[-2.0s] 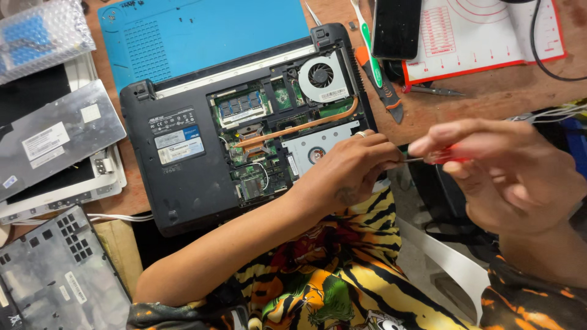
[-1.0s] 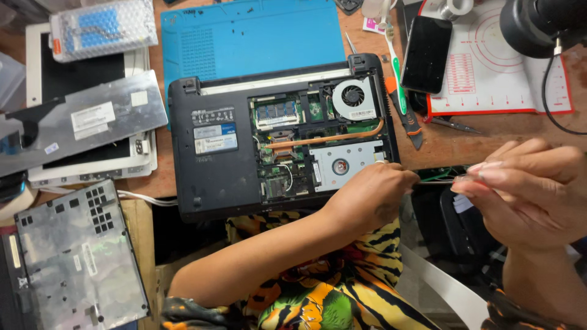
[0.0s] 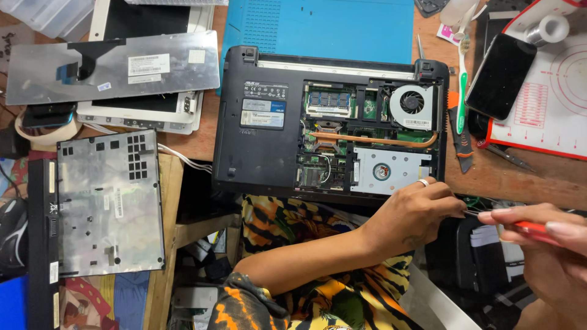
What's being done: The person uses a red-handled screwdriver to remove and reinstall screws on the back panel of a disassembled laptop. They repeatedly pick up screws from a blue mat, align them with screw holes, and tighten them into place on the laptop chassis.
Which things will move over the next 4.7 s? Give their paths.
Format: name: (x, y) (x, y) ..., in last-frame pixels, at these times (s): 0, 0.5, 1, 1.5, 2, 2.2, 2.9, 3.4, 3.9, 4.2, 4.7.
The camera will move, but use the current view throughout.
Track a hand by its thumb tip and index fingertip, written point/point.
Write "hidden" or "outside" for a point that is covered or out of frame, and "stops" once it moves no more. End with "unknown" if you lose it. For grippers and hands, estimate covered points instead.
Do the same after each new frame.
red-handled screwdriver: (519, 226) (529, 241) (546, 185) (527, 40) outside outside outside outside outside stops
tiny black screw: hidden hidden hidden hidden hidden hidden hidden (383, 12) (379, 16) (379, 21) (366, 22)
left hand: (437, 221)/(461, 211) (311, 151)/(322, 133) (319, 148)/(337, 126) (318, 158)/(340, 144) (325, 144)/(331, 131) (325, 145)/(330, 133) (324, 147)/(330, 135) (324, 136)/(329, 120) (368, 29)/(358, 10) (384, 26)/(373, 20) (375, 19)/(370, 18)
right hand: (515, 223)/(500, 216) (491, 228)/(492, 218) (536, 188)/(537, 180) (525, 65)/(521, 61) outside outside outside outside outside stops

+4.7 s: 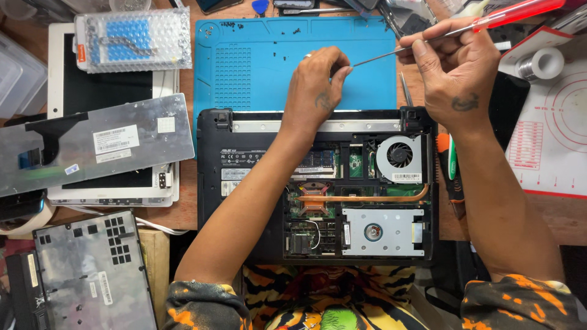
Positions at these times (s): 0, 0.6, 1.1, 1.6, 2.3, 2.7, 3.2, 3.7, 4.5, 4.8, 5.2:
red-handled screwdriver: (475, 26) (445, 43) (445, 43) (384, 63) (382, 70) (382, 71) (369, 75) (373, 82) (538, 211) (523, 212) (521, 218)
tiny black screw: (339, 67) (323, 67) hidden hidden hidden hidden hidden hidden hidden hidden hidden
left hand: (348, 69)/(343, 68) (312, 74)/(305, 74) (337, 79)/(331, 76) (342, 81)/(336, 80) (354, 81)/(346, 82) (356, 84)/(347, 83) (355, 84)/(349, 82) (361, 86)/(355, 84) (398, 216)/(418, 209) (394, 222)/(413, 212) (391, 225)/(412, 213)
right hand: (419, 40)/(431, 35) (399, 54)/(407, 46) (398, 56)/(404, 51) (398, 51)/(393, 55) (404, 55)/(398, 62) (410, 59)/(400, 64) (416, 68)/(419, 77) (420, 72)/(426, 76) (477, 201)/(485, 204) (466, 205)/(474, 208) (464, 208)/(471, 210)

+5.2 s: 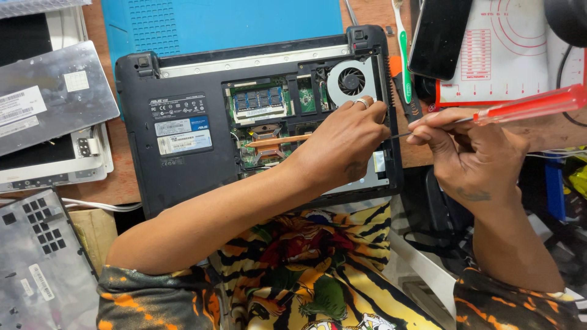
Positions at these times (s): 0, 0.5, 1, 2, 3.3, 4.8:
red-handled screwdriver: (477, 118) (463, 120) (461, 135) (461, 119) outside outside
left hand: (357, 161)/(376, 144) (361, 142)/(376, 142) (386, 144)/(390, 135) (403, 143)/(413, 131) outside (301, 48)/(291, 44)
right hand: (423, 122)/(430, 123) (419, 124)/(417, 119) (403, 133)/(426, 133) (419, 125)/(430, 118) outside (387, 7)/(396, 1)

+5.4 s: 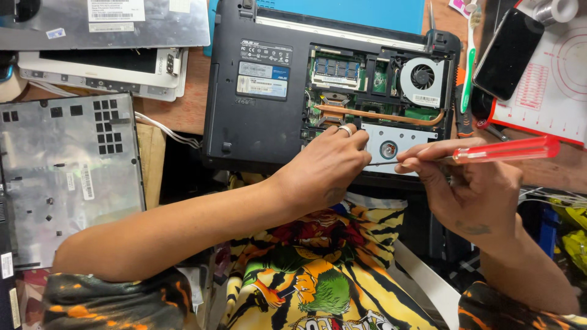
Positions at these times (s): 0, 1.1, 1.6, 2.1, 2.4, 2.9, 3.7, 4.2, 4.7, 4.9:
red-handled screwdriver: (457, 156) (430, 169) (419, 158) (404, 175) (412, 173) (431, 176) (436, 178) (422, 181) (417, 172) (435, 179)
left hand: (342, 175)/(354, 169) (334, 182)/(350, 166) (360, 169)/(374, 169) (360, 178)/(380, 172) (371, 176)/(383, 168) (379, 175)/(380, 171) (364, 178)/(384, 172) stops
right hand: (421, 161)/(430, 153) (398, 171)/(405, 164) (390, 172)/(394, 155) (394, 178)/(396, 149) (391, 173)/(400, 165) (437, 177)/(451, 169) (442, 183)/(449, 164) (440, 177)/(450, 174) (420, 185)/(440, 165) (427, 188)/(457, 168)

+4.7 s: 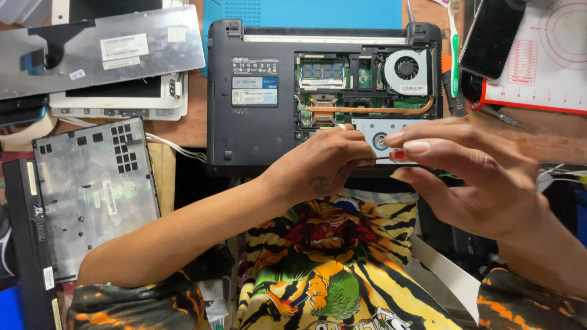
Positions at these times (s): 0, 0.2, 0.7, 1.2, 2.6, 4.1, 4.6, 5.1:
red-handled screwdriver: (398, 156) (417, 161) outside outside outside outside outside outside
left hand: (357, 167)/(375, 161) (361, 166)/(376, 159) (356, 90)/(372, 82) outside outside outside outside outside
right hand: (406, 169)/(416, 146) (413, 171)/(432, 147) (500, 31)/(520, 16) outside outside outside outside outside

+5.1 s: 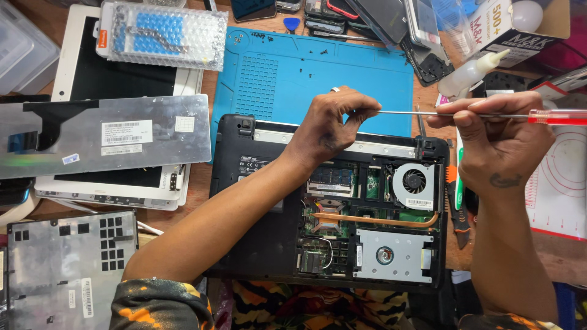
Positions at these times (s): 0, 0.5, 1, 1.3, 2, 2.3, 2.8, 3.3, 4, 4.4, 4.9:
red-handled screwdriver: (528, 116) (532, 117) (531, 115) (527, 120) (528, 117) (539, 115) (425, 115) (389, 144) (384, 161) (425, 121) (485, 96)
left hand: (374, 113)/(378, 108) (373, 116)/(380, 109) (377, 116)/(380, 112) (379, 116)/(380, 112) (378, 121)/(382, 115) (337, 90)/(361, 69) (192, 119)/(190, 120) (207, 214)/(200, 180) (209, 214)/(203, 192) (224, 185)/(217, 162) (354, 114)/(348, 106)
right hand: (458, 110)/(479, 109) (462, 111)/(484, 109) (463, 106)/(483, 111) (460, 111)/(480, 113) (455, 109)/(475, 112) (466, 111)/(483, 114) (423, 121)/(425, 122) (393, 145)/(396, 146) (375, 158)/(385, 158) (413, 120)/(422, 122) (420, 92)/(441, 90)

